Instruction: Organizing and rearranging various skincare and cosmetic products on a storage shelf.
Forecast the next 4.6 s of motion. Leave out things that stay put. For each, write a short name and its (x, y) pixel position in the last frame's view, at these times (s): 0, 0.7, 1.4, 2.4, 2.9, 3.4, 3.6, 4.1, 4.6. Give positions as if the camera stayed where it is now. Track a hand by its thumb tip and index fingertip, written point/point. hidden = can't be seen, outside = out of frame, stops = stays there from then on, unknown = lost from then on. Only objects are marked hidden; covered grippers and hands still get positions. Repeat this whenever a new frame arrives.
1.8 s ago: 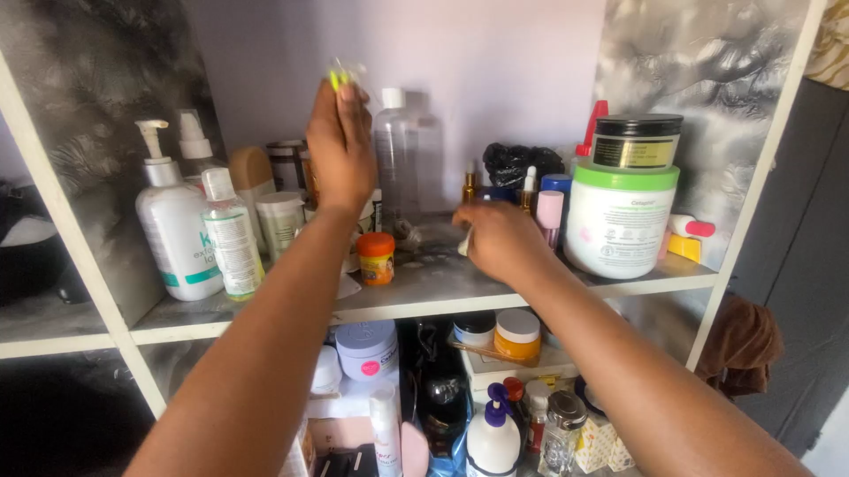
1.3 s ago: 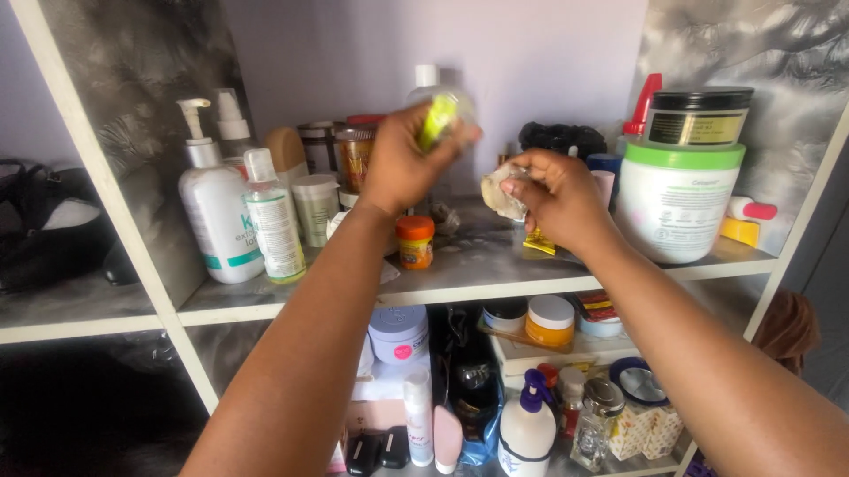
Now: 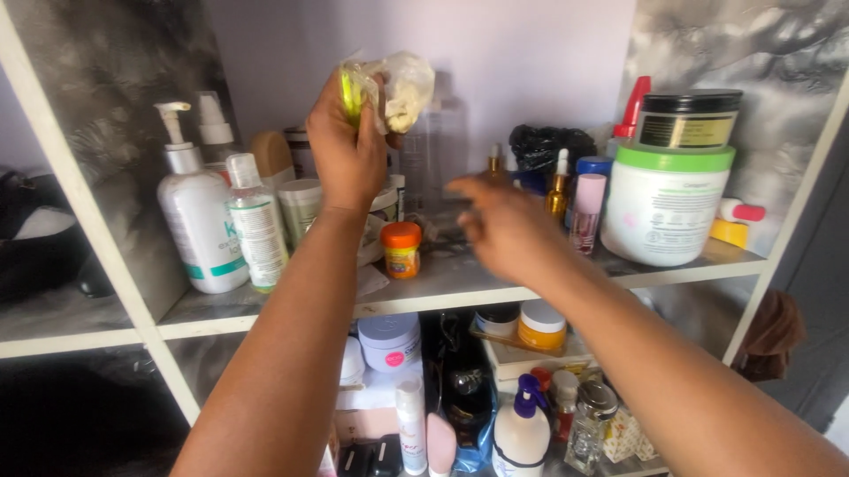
neon green tool in clear wrapper: (350, 95) (360, 99) (367, 99) (376, 107) (344, 114) (355, 117) (356, 113) (365, 111) (424, 115)
small clear bag with cream-colored lumps: (402, 93) (411, 96) (417, 97) (422, 108) (395, 116) (399, 122) (400, 118) (413, 118) (476, 123)
large white tub with green lid: (665, 204) (665, 204) (666, 201) (647, 154) (455, 179) (444, 185) (446, 181) (442, 181) (517, 167)
black jar with pale yellow label: (687, 119) (687, 119) (696, 117) (693, 33) (460, 89) (447, 117) (446, 115) (444, 113) (453, 111)
left hand: (373, 88)/(381, 72) (379, 89)/(383, 79) (383, 93)/(389, 79) (387, 104)/(392, 89) (366, 109)/(374, 99) (368, 117)/(371, 103) (369, 113)/(366, 97) (373, 111)/(386, 100) (423, 120)/(423, 111)
right hand: (463, 218)/(452, 189) (587, 201)/(575, 170) (630, 171)/(769, 88) (627, 105)/(723, 30) (421, 150)/(517, 54) (411, 161)/(478, 103) (424, 169)/(484, 121) (424, 177)/(480, 114) (473, 132)/(499, 65)

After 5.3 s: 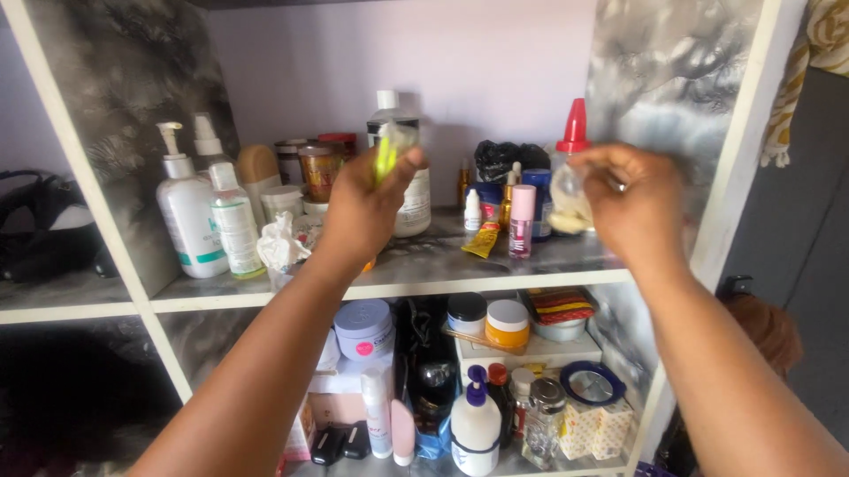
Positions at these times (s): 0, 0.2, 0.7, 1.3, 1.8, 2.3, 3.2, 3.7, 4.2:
neon green tool in clear wrapper: (386, 156) (407, 171) (503, 212) (639, 162) (635, 161) (631, 160) (618, 163) stops
small clear bag with cream-colored lumps: (572, 203) (576, 235) (577, 241) (580, 248) stops
squeeze bottle with red nozzle: (570, 162) (570, 162) (570, 162) (570, 162) (568, 178) (572, 143) (470, 102) (449, 124) (430, 145)
left hand: (425, 160)/(418, 179) (426, 170)/(420, 191) (506, 236)/(513, 208) (567, 182)/(530, 150) (578, 169)/(544, 128) (589, 135)/(563, 106) (470, 122)/(450, 101) (458, 155)/(436, 94) (465, 173)/(459, 142)
right hand: (585, 171)/(567, 157) (585, 209)/(577, 199) (544, 252)/(546, 229) (599, 182)/(622, 166) (608, 188)/(628, 171) (607, 190)/(625, 174) (600, 192)/(618, 175) stops

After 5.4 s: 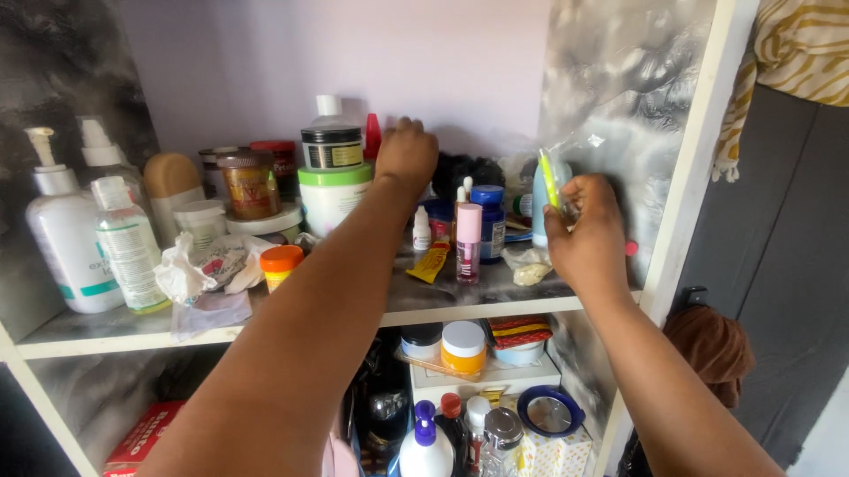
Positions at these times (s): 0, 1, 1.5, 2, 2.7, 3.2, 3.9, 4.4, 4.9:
neon green tool in clear wrapper: (549, 182) (530, 234) (479, 263) stops
small clear bag with cream-colored lumps: (529, 268) (529, 268) (530, 262) (490, 163) (482, 147) (455, 149) (453, 128) (437, 133) (450, 132)
crumpled translucent plastic bag: hidden (490, 99) (448, 101) (430, 122) (425, 144) (419, 126) (426, 113) (417, 127) (426, 132)
left hand: (419, 166)/(420, 155) (451, 65)/(447, 74) (417, 73)/(421, 76) (442, 122)/(437, 104) (432, 117)/(434, 124) (451, 121)/(445, 132) (433, 105)/(433, 100) (428, 141)/(427, 126) (451, 142)/(446, 120)
right hand: (550, 208)/(569, 190) (549, 216)/(554, 212) (515, 280)/(522, 253) (470, 131)/(488, 103) (475, 114)/(482, 82) (463, 113)/(467, 115) (461, 129)/(464, 111) (448, 134)/(450, 114) (460, 141)/(459, 118)

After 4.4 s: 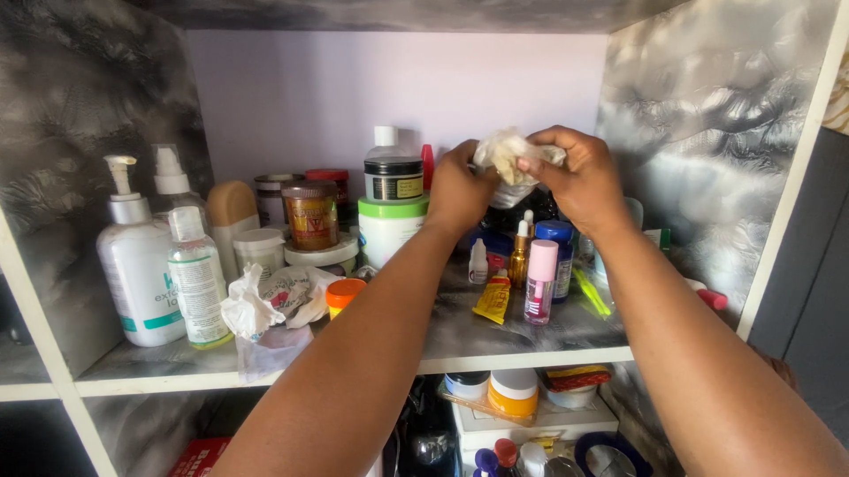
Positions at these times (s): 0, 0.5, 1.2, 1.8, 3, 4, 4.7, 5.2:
black plastic bag: (520, 209) (520, 209) (520, 209) (520, 209) (520, 209) (520, 209) (531, 171) (559, 120)
left hand: (496, 168)/(492, 154) (525, 171)/(520, 149) (503, 176)/(504, 140) (508, 153)/(495, 100) (487, 113)/(500, 166) (506, 169)/(516, 126) (509, 156)/(499, 151) (498, 170)/(489, 152)
right hand: (521, 163)/(523, 144) (528, 170)/(529, 148) (541, 164)/(552, 163) (526, 168)/(524, 155) (524, 177)/(536, 160) (552, 156)/(543, 150) (541, 176)/(548, 162) (611, 102)/(583, 97)

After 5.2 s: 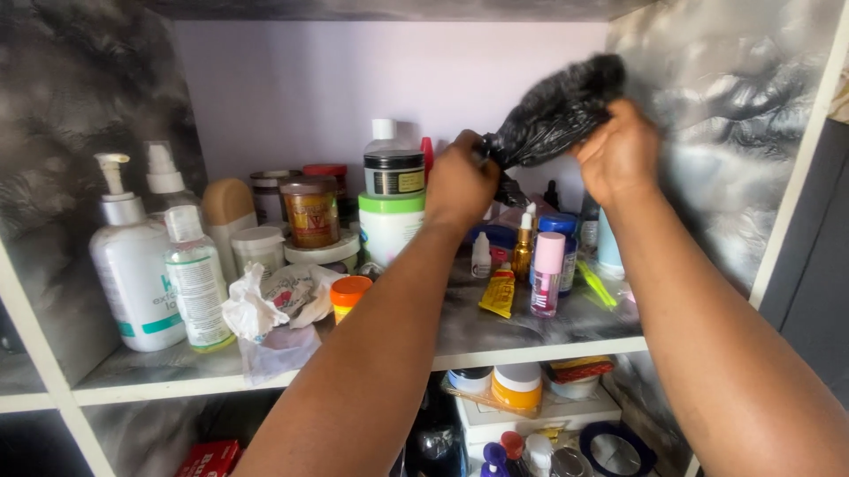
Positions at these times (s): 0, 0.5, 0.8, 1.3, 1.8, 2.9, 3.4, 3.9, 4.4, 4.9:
small clear bag with cream-colored lumps: hidden (460, 147) (478, 166) (513, 143) (538, 135) hidden hidden hidden hidden hidden
crumpled translucent plastic bag: hidden (460, 147) (480, 145) (513, 143) (538, 135) hidden hidden hidden hidden hidden
black plastic bag: (554, 114) (588, 113) (559, 126) (527, 121) (539, 126) (513, 150) (553, 123) (551, 143) (733, 177) (680, 262)
left hand: (493, 165)/(484, 147) (495, 132)/(459, 128) (463, 107)/(467, 128) (486, 153)/(460, 84) (475, 143)/(495, 121) (491, 155)/(477, 148) (548, 185)/(497, 117) (497, 180)/(493, 127) (512, 139)/(518, 131) (525, 179)/(536, 165)
right hand: (606, 95)/(579, 89) (674, 90)/(648, 77) (646, 82)/(625, 77) (523, 139)/(519, 131) (536, 129)/(558, 100) (533, 163)/(525, 105) (599, 102)/(579, 103) (519, 188)/(536, 112) (649, 144)/(673, 112) (589, 186)/(581, 171)

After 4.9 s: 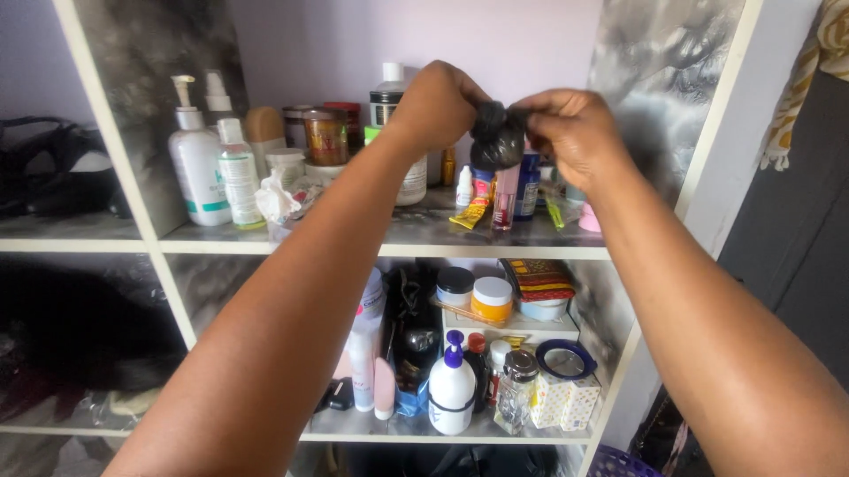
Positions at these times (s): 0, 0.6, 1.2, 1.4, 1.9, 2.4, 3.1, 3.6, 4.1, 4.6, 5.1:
black plastic bag: (497, 136) (511, 99) (519, 97) (515, 22) outside outside outside hidden hidden hidden hidden
left hand: (475, 111)/(487, 101) (488, 104)/(493, 92) (510, 70)/(528, 90) (508, 2)/(495, 2) outside outside outside outside outside outside (501, 132)/(498, 115)
right hand: (525, 119)/(519, 106) (500, 112)/(509, 99) (536, 68)/(541, 63) (534, 32)/outside outside outside outside outside outside outside (526, 107)/(521, 106)

